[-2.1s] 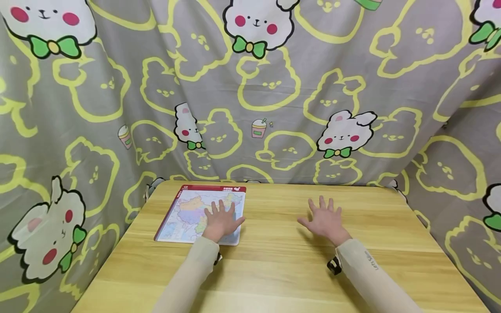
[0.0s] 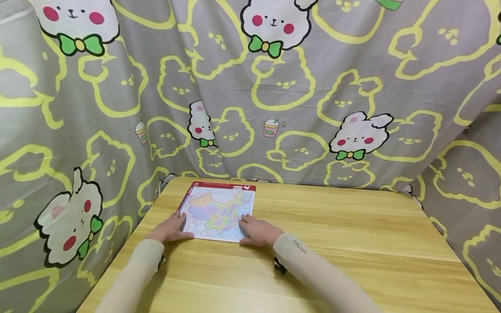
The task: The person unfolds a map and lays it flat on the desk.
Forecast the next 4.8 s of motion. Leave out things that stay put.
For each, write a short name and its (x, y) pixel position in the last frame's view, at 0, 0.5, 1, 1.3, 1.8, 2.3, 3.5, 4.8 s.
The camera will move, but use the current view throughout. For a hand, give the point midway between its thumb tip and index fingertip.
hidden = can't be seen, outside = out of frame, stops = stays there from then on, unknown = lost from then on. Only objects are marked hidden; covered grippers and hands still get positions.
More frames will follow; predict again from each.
folding map of China with red border: (218, 211) (217, 211) (221, 211) (224, 213) (230, 215) (238, 217) (254, 220) (274, 222)

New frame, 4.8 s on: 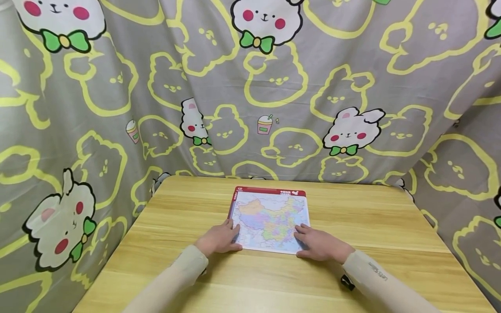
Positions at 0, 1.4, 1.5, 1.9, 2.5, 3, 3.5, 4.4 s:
folding map of China with red border: (268, 219) (281, 221) (282, 221) (283, 220) (281, 221) (280, 219) (278, 220) (276, 220)
right hand: (296, 246) (311, 247) (311, 247) (312, 246) (318, 243) (320, 240) (321, 236) (320, 230)

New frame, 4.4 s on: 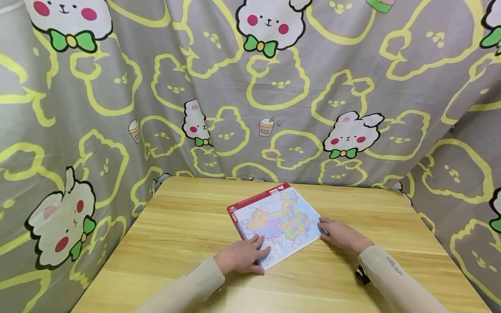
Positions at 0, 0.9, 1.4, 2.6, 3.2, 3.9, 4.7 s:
left hand: (269, 264) (274, 267) (278, 268) (284, 269) (289, 269) (286, 263) (251, 232)

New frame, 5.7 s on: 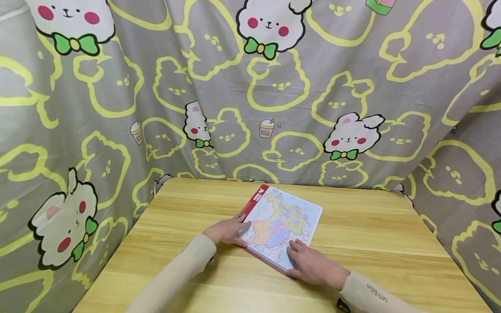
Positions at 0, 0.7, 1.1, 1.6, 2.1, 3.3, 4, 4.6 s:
folding map of China with red border: (278, 227) (278, 227) (277, 228) (278, 227) (277, 226) (275, 222) (272, 217) (271, 214)

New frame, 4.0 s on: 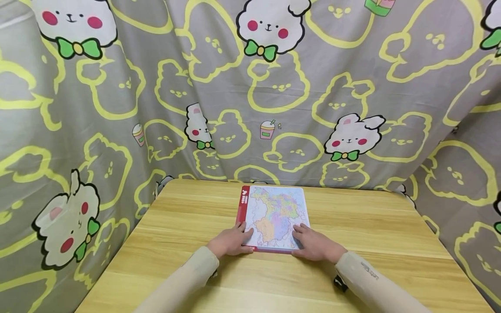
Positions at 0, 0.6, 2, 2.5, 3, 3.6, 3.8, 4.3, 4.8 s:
left hand: (254, 243) (252, 240) (244, 237) stops
right hand: (293, 244) (290, 242) (287, 239) (274, 239) (253, 240) (246, 239) (245, 239) (246, 239) (249, 234)

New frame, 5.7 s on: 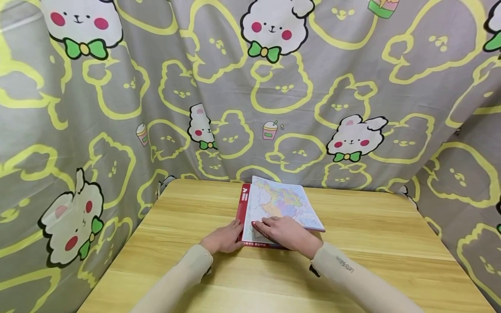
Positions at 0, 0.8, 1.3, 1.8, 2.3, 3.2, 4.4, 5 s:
right hand: (261, 229) (273, 225) (285, 221) (295, 217) (302, 214) (310, 214) (326, 219) (335, 224)

